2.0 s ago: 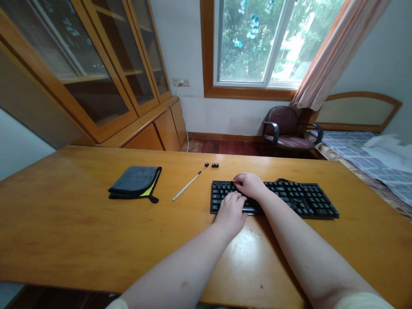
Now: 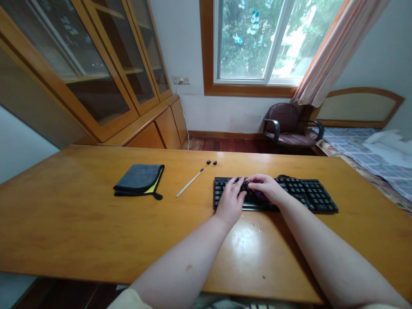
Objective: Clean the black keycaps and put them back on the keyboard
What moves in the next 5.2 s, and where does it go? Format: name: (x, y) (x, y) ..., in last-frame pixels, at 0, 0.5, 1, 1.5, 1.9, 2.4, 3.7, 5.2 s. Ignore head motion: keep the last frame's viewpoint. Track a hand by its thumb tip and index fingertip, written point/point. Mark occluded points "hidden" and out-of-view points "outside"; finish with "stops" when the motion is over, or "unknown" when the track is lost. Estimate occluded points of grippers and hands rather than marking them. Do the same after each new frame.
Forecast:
purple cleaning cloth: (259, 194) (256, 197) (251, 184) (244, 181) (245, 183) (248, 183) stops
black keycap: (246, 183) (245, 188) (236, 181) (237, 182) (239, 184) (240, 185) (238, 185) (237, 186)
left hand: (244, 193)/(244, 178) (245, 193)/(248, 185) (236, 185)/(234, 178) (237, 186)/(236, 181) (239, 187)/(238, 184) (240, 187)/(239, 183) (239, 188)/(237, 181) (237, 191)/(236, 181)
right hand: (247, 185)/(245, 183) (245, 190)/(244, 189) (250, 185)/(246, 178) (242, 186)/(238, 176) (240, 190)/(237, 182) (243, 186)/(241, 185) (241, 188)/(239, 183) (239, 189)/(241, 185)

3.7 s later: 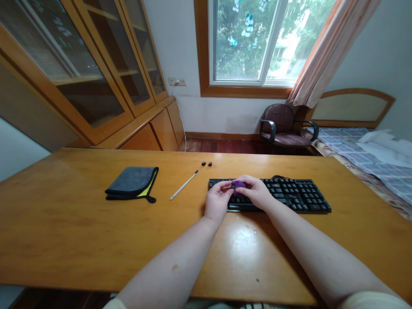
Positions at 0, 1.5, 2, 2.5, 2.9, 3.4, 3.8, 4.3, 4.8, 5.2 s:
purple cleaning cloth: (239, 185) (240, 187) (243, 185) (247, 186) (242, 191) hidden hidden hidden hidden hidden
black keycap: (232, 186) (231, 187) (234, 185) (237, 184) (229, 189) (230, 171) (226, 179) stops
left hand: (233, 189)/(231, 182) (232, 192)/(231, 183) (235, 193)/(234, 188) (232, 189)/(228, 180) (230, 192)/(227, 186) (242, 205)/(242, 193) stops
right hand: (235, 189)/(233, 184) (233, 190)/(235, 186) (236, 186)/(237, 186) (240, 183)/(240, 183) (230, 193)/(231, 188) (232, 173)/(230, 170) (228, 179)/(225, 178) (227, 180)/(226, 181) stops

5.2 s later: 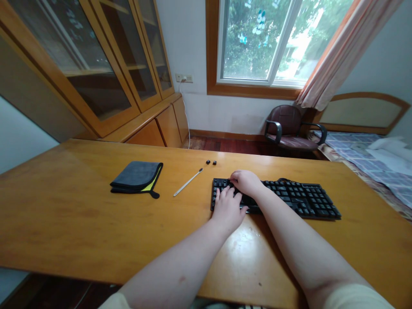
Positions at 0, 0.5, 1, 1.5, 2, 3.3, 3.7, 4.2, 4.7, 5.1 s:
black keycap: (214, 162) (214, 162) (219, 163) (223, 163) (225, 170) (230, 174) (229, 171) (231, 170) (230, 169) (231, 173)
left hand: (246, 208)/(243, 195) (236, 200)/(231, 197) (214, 161)/(217, 161) (223, 167)/(224, 163) (228, 174)/(225, 165) (230, 174)/(230, 170) (232, 176)/(228, 169) (231, 172)/(228, 166) (229, 172)/(228, 165) (230, 174)/(230, 170)
right hand: (233, 180)/(229, 181) (238, 177)/(232, 176) (243, 173)/(237, 168) (244, 172)/(240, 165) (236, 174)/(239, 164) (233, 174)/(232, 172) (234, 172)/(233, 176) (234, 172)/(234, 168) (234, 173)/(233, 164) (232, 177)/(231, 170)

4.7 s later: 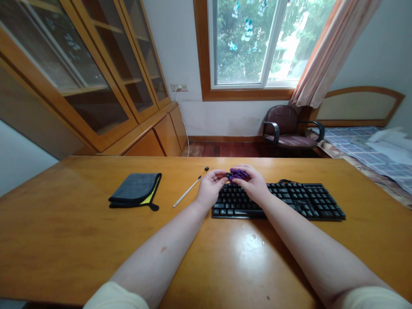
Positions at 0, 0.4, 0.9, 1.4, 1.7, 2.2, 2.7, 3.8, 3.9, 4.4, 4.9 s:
black keycap: (229, 175) (230, 179) (231, 178) (226, 176) (226, 176) (230, 181) (230, 178) (226, 182) stops
left hand: (228, 178)/(227, 171) (229, 180)/(229, 176) (231, 180)/(230, 175) (230, 180)/(225, 173) (228, 181)/(226, 174) (230, 184)/(232, 178) (230, 181)/(233, 175) (224, 182)/(227, 179) (225, 183)/(228, 180) (225, 183)/(229, 181) (227, 186)/(229, 183)
right hand: (233, 179)/(231, 170) (232, 183)/(230, 176) (235, 176)/(234, 180) (238, 173)/(236, 169) (234, 177)/(233, 171) (233, 176)/(234, 179) (239, 170)/(236, 172) (239, 172)/(240, 176) stops

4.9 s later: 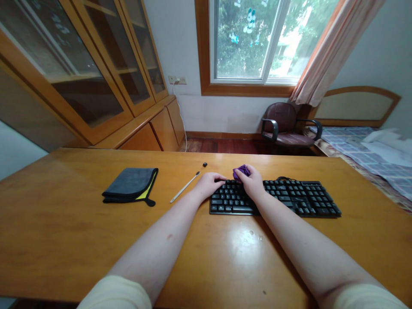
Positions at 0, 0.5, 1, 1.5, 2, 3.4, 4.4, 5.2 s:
purple cleaning cloth: (241, 172) (240, 172) (240, 173) (239, 173) (238, 173) (234, 174) stops
black keycap: (205, 164) (205, 164) (205, 164) (205, 164) hidden (223, 176) stops
left hand: (225, 182)/(227, 180) (223, 180)/(226, 178) (224, 182)/(226, 180) (225, 188)/(230, 186) (211, 171)/(211, 165) (224, 180)/(222, 171) (226, 181)/(224, 174) (227, 180)/(225, 171)
right hand: (236, 170)/(239, 174) (235, 171)/(237, 174) (235, 171)/(237, 174) (234, 172)/(237, 175) (233, 172)/(236, 175) (229, 179)/(229, 168) (228, 178)/(227, 178) (228, 176)/(228, 176)

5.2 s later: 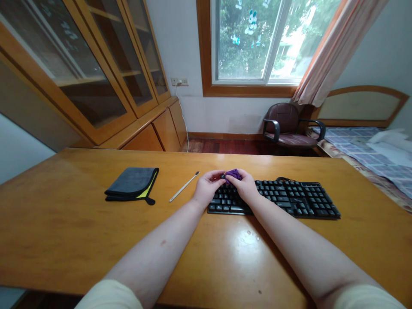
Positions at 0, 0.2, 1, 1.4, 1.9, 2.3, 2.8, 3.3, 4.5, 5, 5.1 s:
black keycap: (223, 176) (223, 175) (224, 176) (224, 177) (218, 173) (221, 175) (222, 180) (223, 175) (212, 177) stops
left hand: (226, 180)/(224, 171) (224, 178)/(220, 169) (224, 179)/(224, 173) (225, 179)/(223, 172) (220, 177)/(214, 166) (222, 180)/(218, 169) (222, 184)/(222, 170) (221, 178)/(223, 172) (212, 178)/(216, 175) stops
right hand: (226, 177)/(227, 176) (227, 176)/(227, 172) (226, 179)/(225, 177) (227, 177)/(227, 178) (234, 169)/(229, 167) (226, 176)/(225, 171) (225, 178)/(226, 178) (231, 172)/(229, 168) stops

